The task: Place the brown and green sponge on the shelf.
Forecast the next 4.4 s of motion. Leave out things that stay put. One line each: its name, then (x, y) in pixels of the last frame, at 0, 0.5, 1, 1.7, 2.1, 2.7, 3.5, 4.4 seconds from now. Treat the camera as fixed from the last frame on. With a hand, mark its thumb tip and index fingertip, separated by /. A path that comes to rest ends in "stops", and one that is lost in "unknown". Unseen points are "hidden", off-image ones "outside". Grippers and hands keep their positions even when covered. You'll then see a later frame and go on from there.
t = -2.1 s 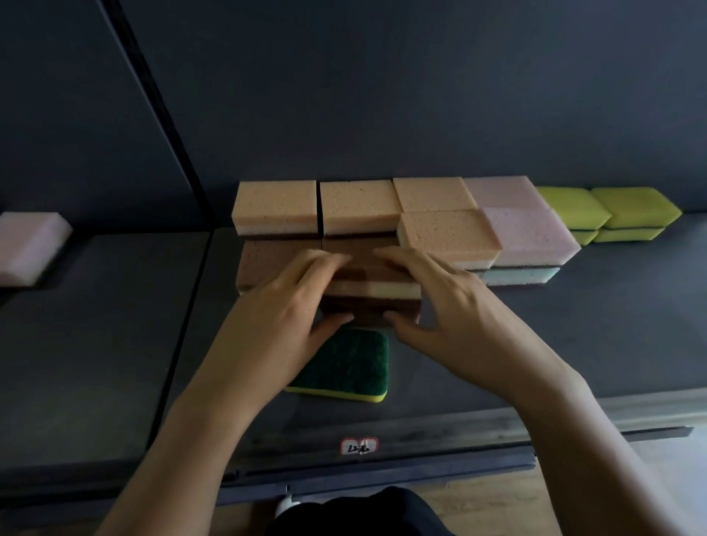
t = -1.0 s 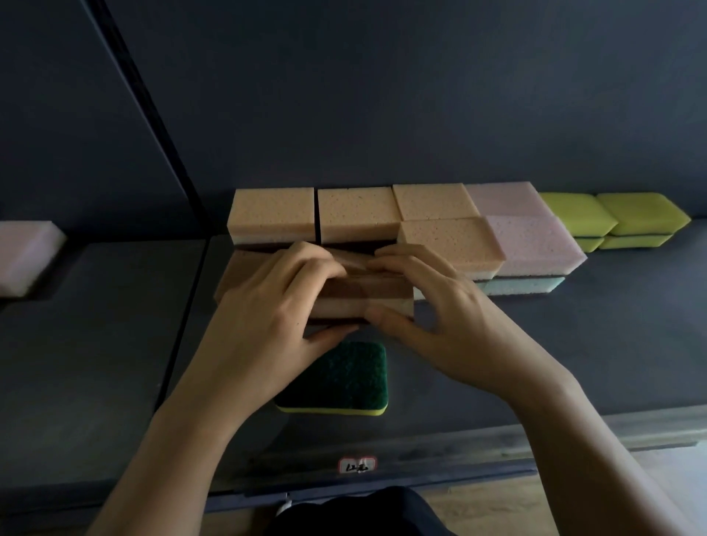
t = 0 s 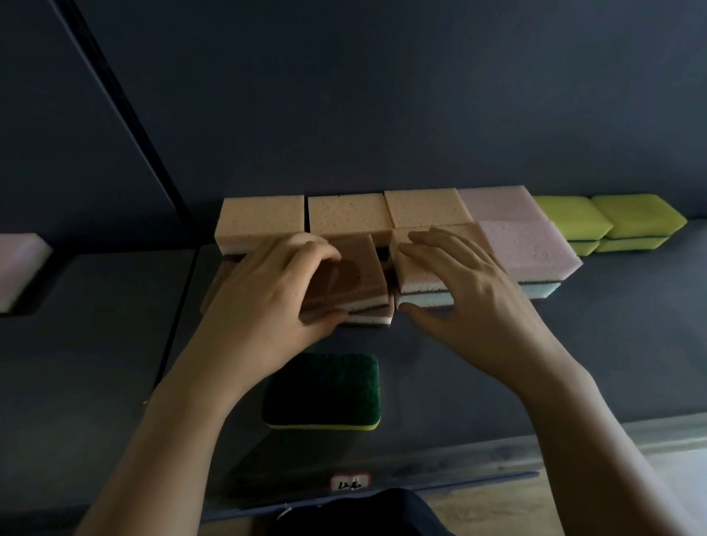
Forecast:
brown layered sponge: (340, 274) (349, 271) (349, 266) (348, 264) (348, 264) (351, 259) (357, 259) (349, 263)
brown layered sponge: (222, 283) (222, 283) (222, 283) (222, 283) (222, 283) (222, 283) (222, 283) (260, 296)
left hand: (344, 318)/(336, 257) (347, 311)/(353, 258) (354, 317)/(363, 255) (357, 303)/(364, 253) (363, 309)/(363, 255) (362, 299)/(365, 250) (371, 294)/(372, 249) (265, 327)/(272, 286)
right hand: (405, 304)/(405, 243) (427, 295)/(417, 247) (424, 300)/(416, 249) (424, 296)/(415, 246) (418, 298)/(411, 248) (420, 297)/(412, 245) (415, 298)/(411, 248) (339, 298)/(323, 256)

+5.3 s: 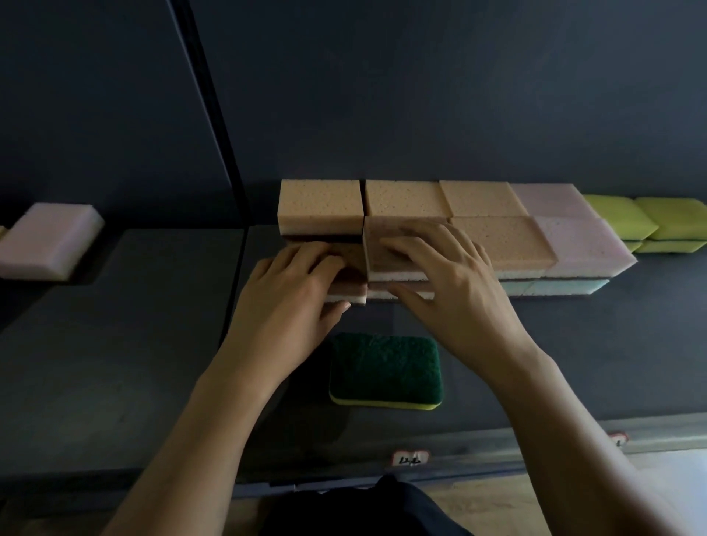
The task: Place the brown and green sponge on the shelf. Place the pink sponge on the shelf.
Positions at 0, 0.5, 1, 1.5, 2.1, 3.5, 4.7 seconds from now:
yellow and dark green scouring sponge: (386, 370) (386, 370) (547, 367) (690, 368) (702, 340) (664, 289) (626, 277)
left hand: (342, 306)/(340, 267) (385, 410)/(371, 333) (537, 406)/(538, 326) (696, 408)/(689, 330) (659, 376)/(684, 296) (627, 298)/(633, 256) (638, 305)/(634, 264)
right hand: (395, 287)/(390, 240) (409, 345)/(405, 308) (578, 405)/(565, 330) outside outside (654, 315)/(652, 270) (664, 308)/(656, 284)

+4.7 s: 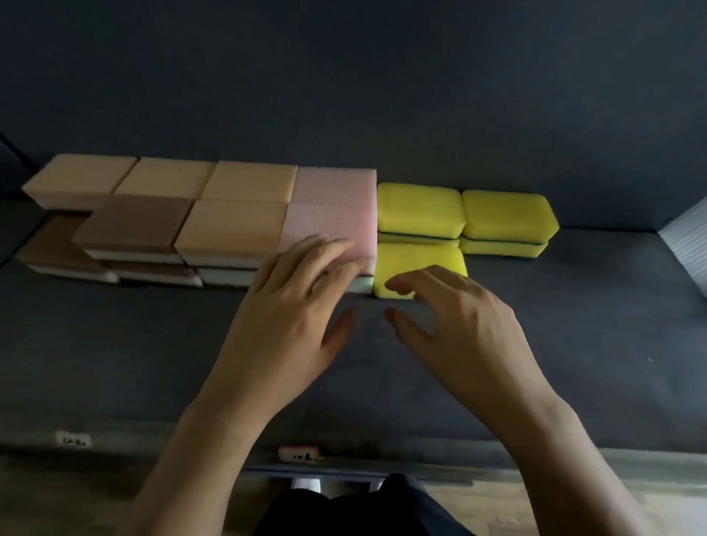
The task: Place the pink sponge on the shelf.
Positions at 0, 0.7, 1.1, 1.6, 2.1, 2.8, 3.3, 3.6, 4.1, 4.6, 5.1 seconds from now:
pink sponge: hidden outside outside outside outside outside outside (22, 337) (321, 433) (434, 404) (451, 383)
pink sponge: hidden outside outside outside outside outside outside outside (215, 371) (343, 356) (361, 351)
left hand: (351, 308)/(354, 261) outside outside outside outside outside outside outside (179, 427)/(202, 357) (323, 401)/(341, 339) (345, 392)/(367, 332)
right hand: (393, 314)/(391, 287) (42, 430)/(33, 388) outside outside outside outside outside outside (255, 470)/(318, 379) (376, 430)/(442, 348) (399, 408)/(460, 330)

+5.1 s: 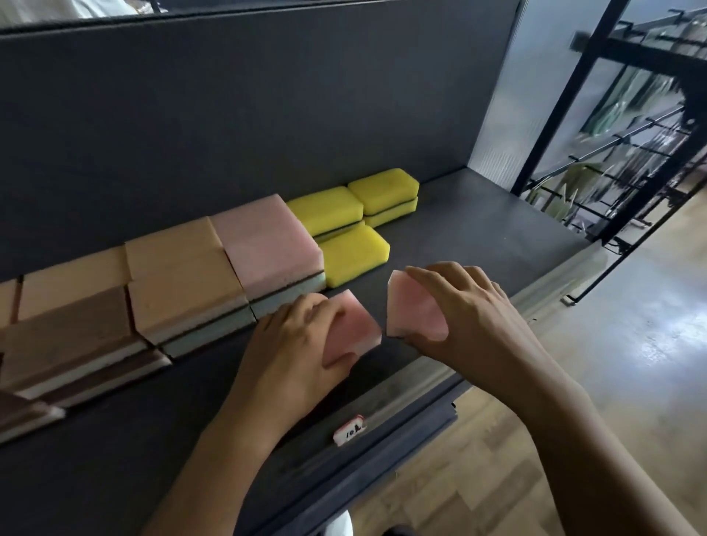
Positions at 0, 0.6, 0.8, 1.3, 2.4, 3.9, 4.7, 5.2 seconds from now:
pink sponge: (420, 305) (302, 374) (171, 434) outside outside outside outside outside
pink sponge: (347, 328) (331, 336) (325, 339) stops
left hand: (359, 354)/(348, 305) (241, 451)/(205, 387) (140, 520)/(80, 437) outside outside outside outside (206, 392)/(202, 346)
right hand: (400, 340)/(407, 266) (294, 428)/(276, 334) (171, 501)/(125, 396) outside (32, 425)/outside (64, 395)/(27, 323) (43, 400)/(34, 336) (270, 358)/(271, 320)

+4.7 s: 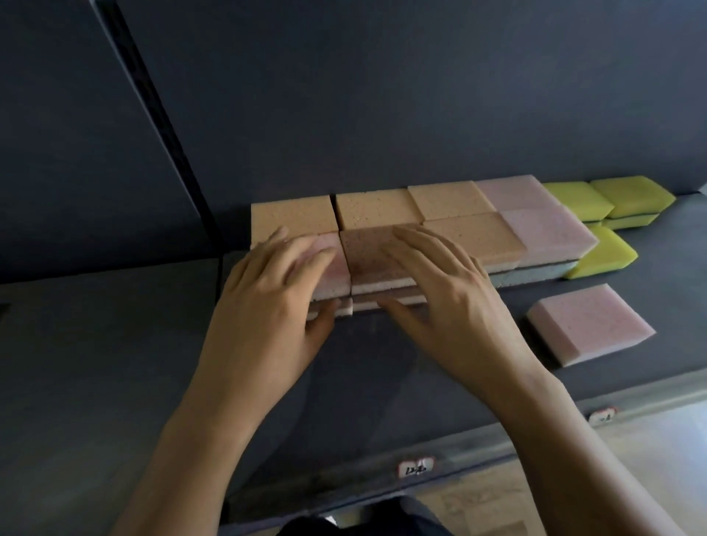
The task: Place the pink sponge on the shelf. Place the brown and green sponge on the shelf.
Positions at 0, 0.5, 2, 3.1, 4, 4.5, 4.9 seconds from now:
pink sponge: (590, 324) (590, 324) (580, 321) (563, 314) (551, 297) stops
left hand: (329, 304)/(327, 252) (524, 335)/(513, 295) (595, 362)/(584, 275) (521, 277)/(536, 245) (523, 269)/(532, 244) (203, 429)/(179, 383) outside
right hand: (386, 298)/(391, 244) (578, 324)/(578, 291) (599, 361)/(583, 298) (588, 346)/(574, 320) (576, 322)/(566, 293) (255, 404)/(219, 343) outside

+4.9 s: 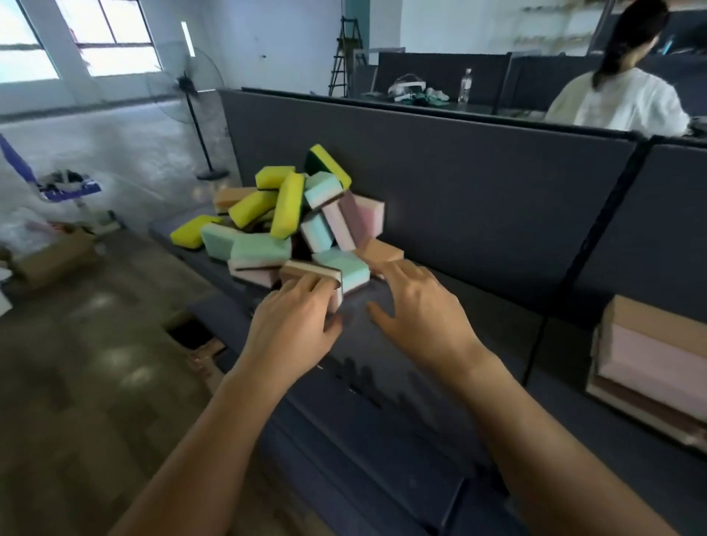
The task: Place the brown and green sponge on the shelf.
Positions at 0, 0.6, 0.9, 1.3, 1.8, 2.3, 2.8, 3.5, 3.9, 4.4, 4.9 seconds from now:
brown layered sponge: (309, 281) (317, 289) (303, 286) (303, 287) (433, 357) (632, 460) (659, 482) (631, 424) stops
mint green sponge: (342, 267) (342, 267) (334, 267) (345, 270) (512, 385) outside outside outside outside outside outside
left hand: (336, 320)/(332, 295) (314, 298)/(326, 265) (305, 297)/(308, 260) (296, 296)/(302, 257) (412, 363)/(439, 326) (625, 477)/(672, 439) outside outside outside outside outside
right hand: (370, 300)/(372, 261) (367, 265)/(351, 245) (331, 270)/(342, 253) (334, 278)/(355, 256) (495, 414)/(522, 370) outside outside outside outside outside outside

